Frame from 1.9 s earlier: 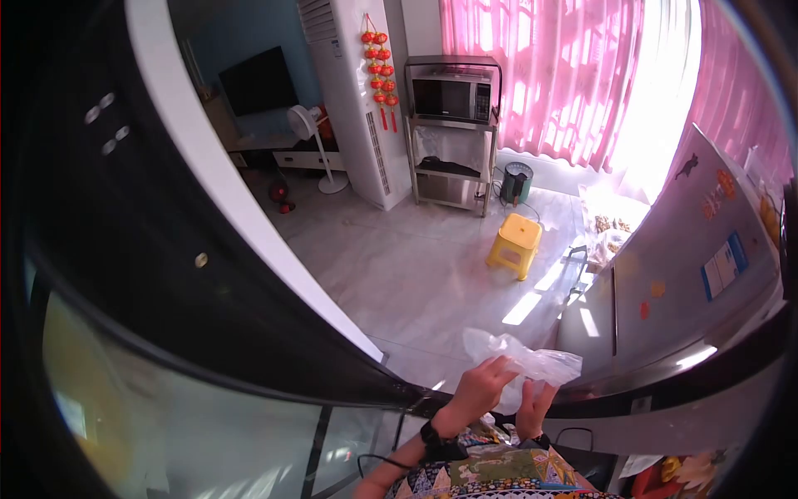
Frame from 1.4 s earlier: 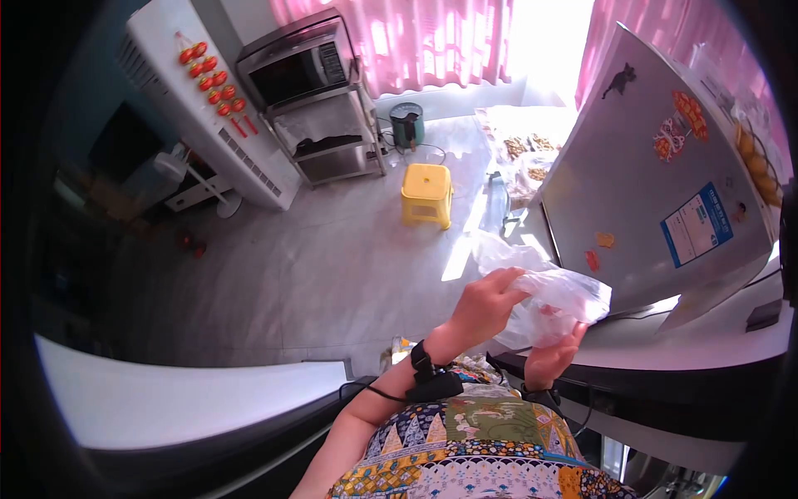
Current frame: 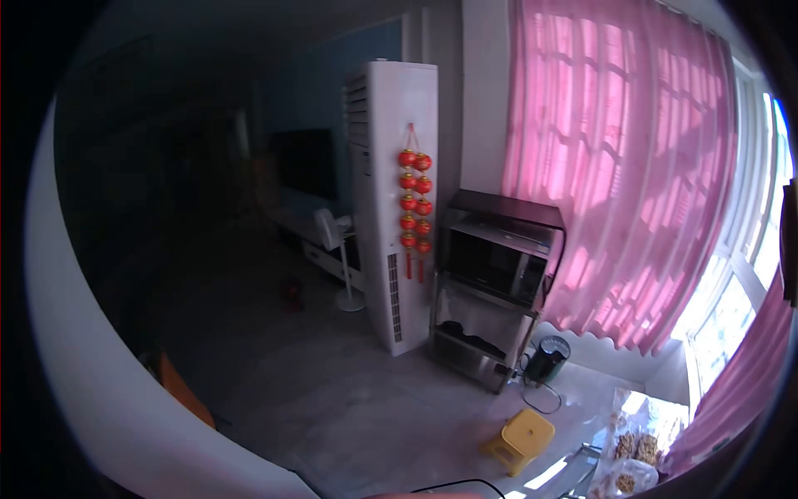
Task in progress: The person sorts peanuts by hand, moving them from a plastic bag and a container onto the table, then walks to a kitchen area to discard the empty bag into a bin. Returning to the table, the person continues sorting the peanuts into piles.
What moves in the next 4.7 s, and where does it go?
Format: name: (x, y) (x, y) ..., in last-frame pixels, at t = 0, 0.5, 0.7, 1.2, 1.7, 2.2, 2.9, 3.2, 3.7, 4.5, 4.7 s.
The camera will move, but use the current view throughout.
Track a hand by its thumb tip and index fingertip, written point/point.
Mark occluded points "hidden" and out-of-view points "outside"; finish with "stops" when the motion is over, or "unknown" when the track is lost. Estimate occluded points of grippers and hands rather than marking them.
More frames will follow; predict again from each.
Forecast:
empty white plastic bag: hidden hidden hidden outside outside outside (648, 495) (650, 483) (625, 478) (591, 455) (592, 448)

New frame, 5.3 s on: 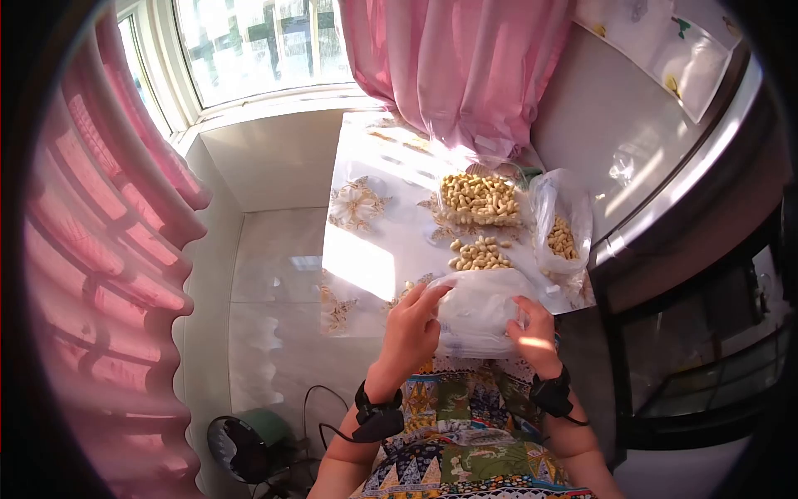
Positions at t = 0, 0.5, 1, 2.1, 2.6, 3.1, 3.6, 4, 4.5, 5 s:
empty white plastic bag: (478, 312) (501, 296) (418, 192) (397, 189) stops
left hand: (427, 318)/(452, 283) (436, 340)/(456, 338) (366, 244)/(377, 216) (355, 270)/(347, 258) (367, 281)/(359, 265) (344, 289)/(333, 271) (336, 283)/(324, 268) (334, 283)/(325, 268) (335, 282)/(326, 267) (319, 331)/(328, 329)
right hand: (507, 323)/(510, 299) (546, 285)/(551, 271) (514, 264)/(506, 251) (384, 321)/(387, 271) (470, 314)/(470, 283) (514, 304)/(512, 292) (491, 318)/(495, 296) (440, 334)/(456, 289) (484, 288)/(478, 274) (520, 320)/(519, 301)

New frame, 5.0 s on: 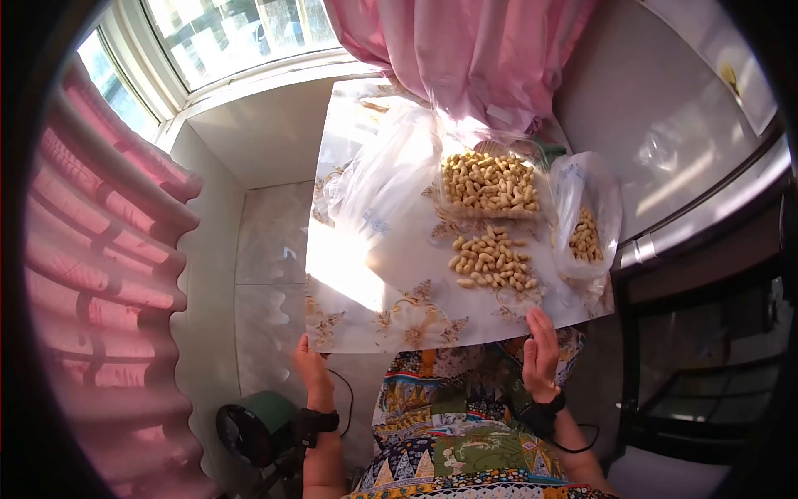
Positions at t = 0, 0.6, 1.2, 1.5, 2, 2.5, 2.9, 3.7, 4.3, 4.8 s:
left hand: (308, 333)/(318, 330) (430, 344)/(435, 337) (431, 358)/(443, 341) (426, 356)/(434, 342) (403, 359)/(410, 341) (387, 359)/(398, 343) (387, 367)/(398, 339) (394, 364)/(405, 337) (410, 352)/(415, 325) (410, 344)/(413, 326)
right hand: (526, 339)/(529, 314) (474, 351)/(488, 308) (464, 359)/(485, 313) (422, 390)/(425, 341) (406, 374)/(408, 320) (385, 389)/(378, 338) (422, 332)/(420, 314) (424, 329)/(417, 320) stops

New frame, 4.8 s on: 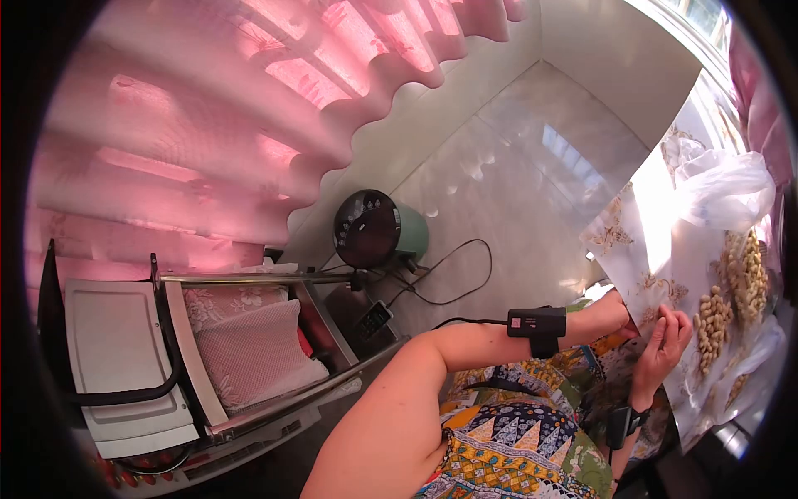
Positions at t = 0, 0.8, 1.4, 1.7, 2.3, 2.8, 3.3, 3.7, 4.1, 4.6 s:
left hand: (635, 321)/(650, 310) (623, 328)/(642, 314) (616, 328)/(633, 316) (620, 327)/(636, 314) (611, 319)/(617, 315) (610, 316)/(618, 312) (617, 340)/(636, 327) (623, 347)/(642, 328) (585, 331)/(599, 327) (715, 253)/(735, 234)
right hand: (663, 320)/(664, 308) (662, 321)/(666, 310) (659, 321)/(666, 312) (660, 322)/(668, 311) (636, 309)/(649, 282) (636, 286)/(650, 258) (652, 358)/(677, 337) (644, 358)/(681, 337) (608, 374)/(631, 326) (688, 347)/(706, 330)

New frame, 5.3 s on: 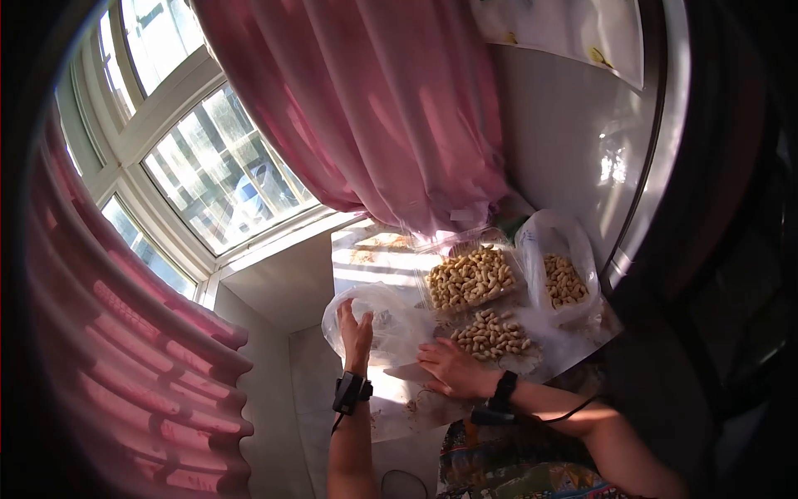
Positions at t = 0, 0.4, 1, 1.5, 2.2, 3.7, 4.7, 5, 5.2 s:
left hand: (366, 313)/(352, 296) (393, 339)/(390, 321) (439, 362)/(435, 348) (466, 363)/(462, 355) (455, 330)/(452, 323) (474, 358)/(474, 350) (453, 354)/(454, 341) stops
right hand: (428, 385)/(420, 363) (472, 382)/(465, 368) (520, 348)/(515, 337) (508, 348)/(504, 338) (497, 347)/(499, 334) (495, 354)/(492, 343) (496, 350)/(498, 343) stops

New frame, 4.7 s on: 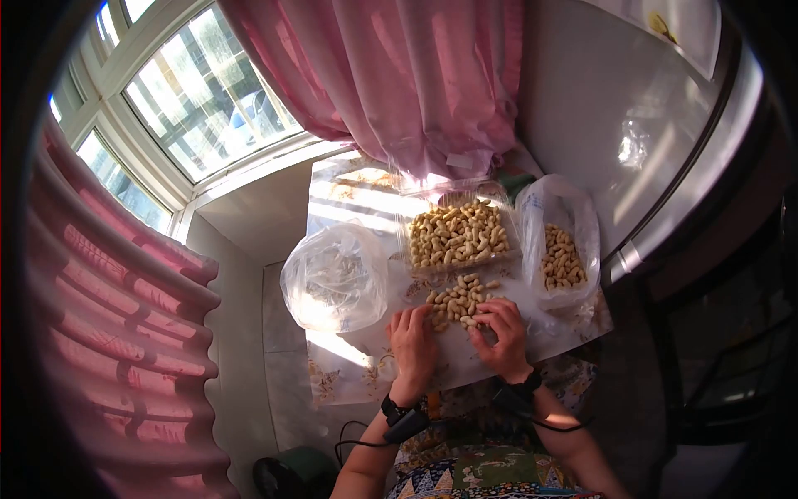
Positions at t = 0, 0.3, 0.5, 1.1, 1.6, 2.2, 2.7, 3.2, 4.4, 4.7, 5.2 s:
peanut in shell: (469, 322) (469, 322) (469, 322) (469, 337) (472, 346) (462, 343) hidden hidden hidden hidden hidden
left hand: (425, 321)/(428, 307) (429, 320)/(430, 311) (430, 320)/(430, 312) (449, 334)/(450, 322) (465, 348)/(466, 342) (461, 346)/(464, 339) (449, 347)/(456, 337) (453, 343)/(457, 337) (435, 300)/(439, 286) (453, 342)/(445, 323) (448, 342)/(442, 325)
right hand: (474, 327)/(478, 320) (476, 328)/(480, 320) (475, 328)/(478, 321) (472, 342)/(477, 337) (471, 353)/(476, 342) (463, 348)/(473, 340) (486, 301)/(488, 292) (547, 267)/(561, 251) (516, 274)/(520, 257) (514, 308)/(515, 301) (497, 320)/(500, 302)

